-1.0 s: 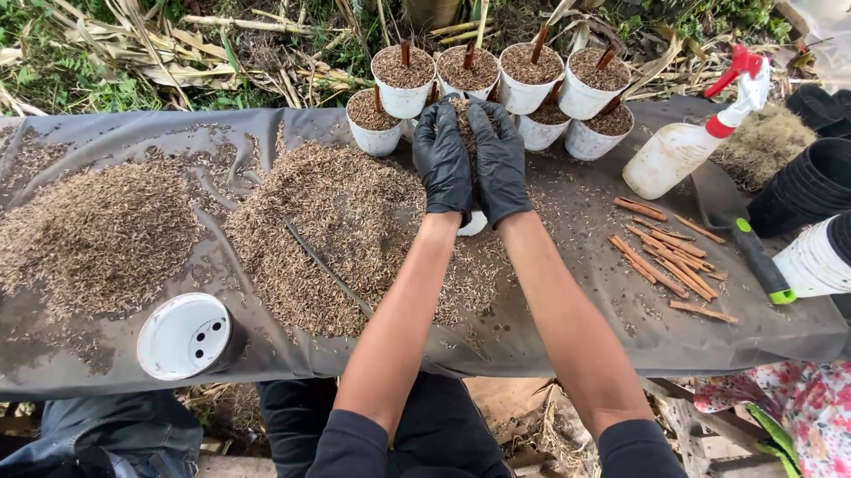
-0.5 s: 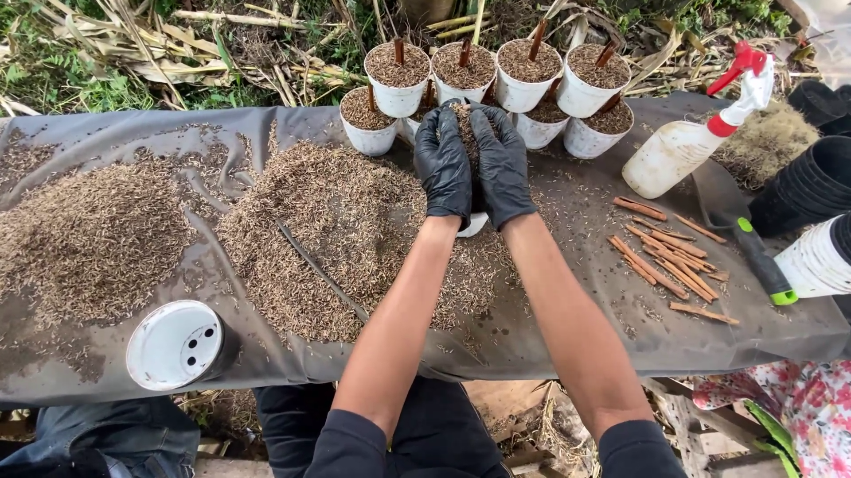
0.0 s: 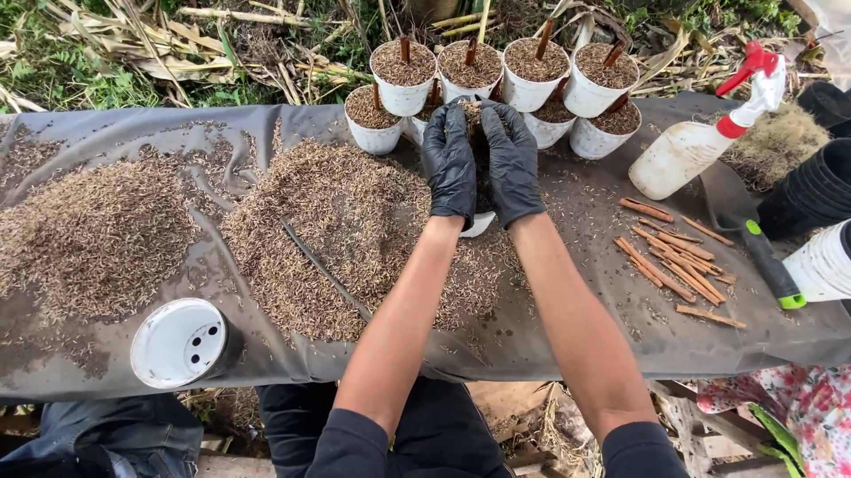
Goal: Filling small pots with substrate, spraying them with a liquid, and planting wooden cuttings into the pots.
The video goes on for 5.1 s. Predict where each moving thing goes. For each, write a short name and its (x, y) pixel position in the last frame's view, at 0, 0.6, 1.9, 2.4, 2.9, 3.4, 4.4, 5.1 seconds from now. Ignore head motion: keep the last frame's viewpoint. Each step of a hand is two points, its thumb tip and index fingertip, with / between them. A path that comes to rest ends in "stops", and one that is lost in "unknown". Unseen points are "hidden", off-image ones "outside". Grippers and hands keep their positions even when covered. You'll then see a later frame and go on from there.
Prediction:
handful of brown substrate: (473, 126) (478, 153) (472, 171) stops
left hand: (460, 101)/(459, 99) (461, 97)/(457, 91) (384, 159)/(391, 164) (394, 184)/(396, 186) (380, 184)/(377, 185) (373, 169)/(367, 187) (364, 206)/(364, 211) (385, 221)/(373, 202)
right hand: (477, 110)/(473, 100) (484, 109)/(477, 99) (548, 133)/(546, 129) (524, 198)/(518, 186) (555, 194)/(560, 193) (533, 214)/(543, 227) (647, 217)/(643, 219) (688, 249)/(690, 245)

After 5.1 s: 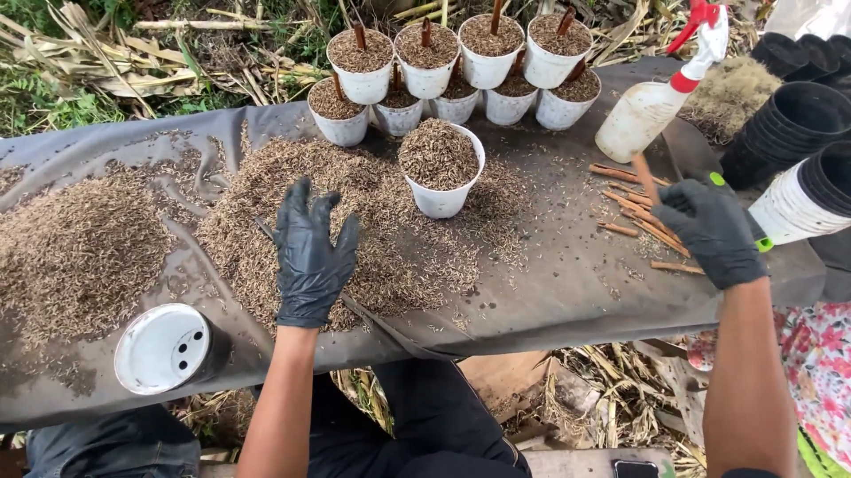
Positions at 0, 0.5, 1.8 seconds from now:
wooden cutting: (648, 181) (538, 170) (465, 118)
left hand: (353, 213)/(338, 196) (389, 222)/(362, 169) (474, 188)/(391, 122)
right hand: (652, 210)/(654, 206) (527, 179)/(528, 168) (443, 131)/(451, 119)

